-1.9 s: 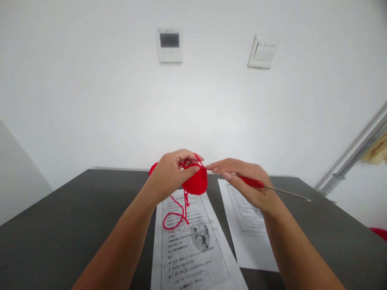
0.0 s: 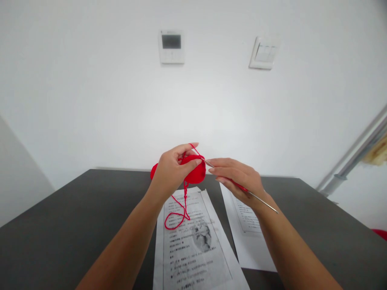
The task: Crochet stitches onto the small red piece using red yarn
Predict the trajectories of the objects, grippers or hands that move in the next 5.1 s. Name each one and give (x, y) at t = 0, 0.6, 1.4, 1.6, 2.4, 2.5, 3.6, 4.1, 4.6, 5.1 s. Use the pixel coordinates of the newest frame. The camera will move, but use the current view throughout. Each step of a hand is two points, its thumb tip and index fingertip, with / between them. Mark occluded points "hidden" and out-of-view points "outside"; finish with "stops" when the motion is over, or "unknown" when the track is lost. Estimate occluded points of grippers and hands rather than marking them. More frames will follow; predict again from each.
small red crochet piece: (194, 170) (200, 175) (194, 169) (194, 171) (195, 176) (195, 177) (197, 181) (201, 191) (201, 188) (204, 182)
red-handled metal crochet hook: (238, 185) (232, 193) (231, 182) (233, 181) (241, 175) (240, 170) (251, 173) (243, 166) (238, 167) (244, 187)
left hand: (201, 159)/(197, 145) (205, 164)/(205, 150) (196, 158)/(200, 147) (196, 160)/(202, 154) (198, 167)/(203, 165) (198, 167)/(202, 165) (202, 168)/(205, 165) (210, 178)/(208, 168) (208, 176)/(210, 168) (208, 170)/(212, 156)
right hand: (218, 179)/(207, 174) (212, 181)/(203, 179) (212, 173)/(204, 167) (214, 174)/(205, 170) (219, 172)/(211, 173) (221, 163)/(216, 169) (228, 167)/(221, 171) (235, 158)/(228, 167) (229, 162)/(220, 167) (224, 178)/(213, 174)

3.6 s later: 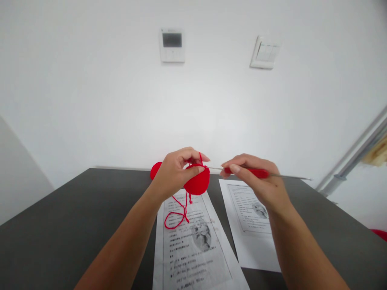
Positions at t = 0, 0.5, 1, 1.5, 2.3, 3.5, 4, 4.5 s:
small red crochet piece: (197, 180) (201, 191) (201, 188) (204, 181) (203, 177) (183, 183) (175, 181) (178, 183)
red-handled metal crochet hook: (252, 172) (244, 165) (239, 167) (245, 186) (239, 187) (245, 172) (241, 198) (246, 192)
left hand: (203, 167)/(206, 164) (211, 178)/(208, 168) (209, 175)/(210, 167) (209, 169)/(212, 155) (209, 168)/(215, 159) (197, 178)/(201, 170) (191, 176)/(197, 169) (192, 179)/(199, 172)
right hand: (228, 166)/(222, 170) (235, 157)/(228, 167) (229, 161)/(221, 166) (225, 178)/(214, 173) (220, 174)/(214, 169) (225, 168)/(217, 169) (218, 191)/(205, 187) (221, 187)/(208, 182)

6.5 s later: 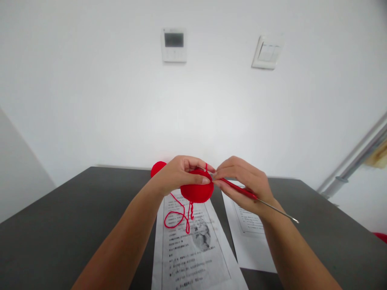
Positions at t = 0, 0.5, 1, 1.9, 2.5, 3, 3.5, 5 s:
small red crochet piece: (197, 187) (196, 184) (206, 183) (196, 187) (196, 185) (196, 181) (197, 185) (201, 183)
red-handled metal crochet hook: (245, 192) (240, 191) (251, 180) (253, 178) (256, 186) (246, 192) (258, 179) (235, 192)
left hand: (210, 182)/(214, 173) (209, 180)/(210, 173) (207, 169)/(209, 164) (204, 174)/(210, 158) (205, 173)/(208, 159) (199, 168)/(205, 157) (203, 171)/(207, 157) (202, 168)/(208, 156)
right hand: (218, 182)/(212, 181) (214, 181)/(207, 176) (222, 173)/(219, 169) (231, 174)/(224, 176) (224, 179)/(217, 184) (217, 178)/(209, 181) (225, 172)/(219, 177) (210, 176)/(205, 177)

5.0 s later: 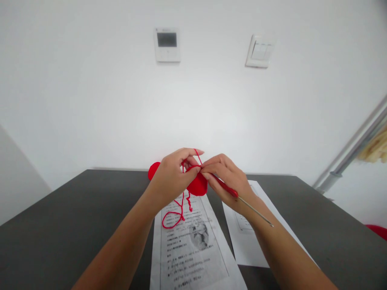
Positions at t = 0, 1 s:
small red crochet piece: (197, 182) (198, 173)
red-handled metal crochet hook: (229, 189) (221, 187)
left hand: (197, 167)/(203, 155) (204, 159)/(202, 147)
right hand: (205, 175)/(200, 176) (205, 172)/(198, 166)

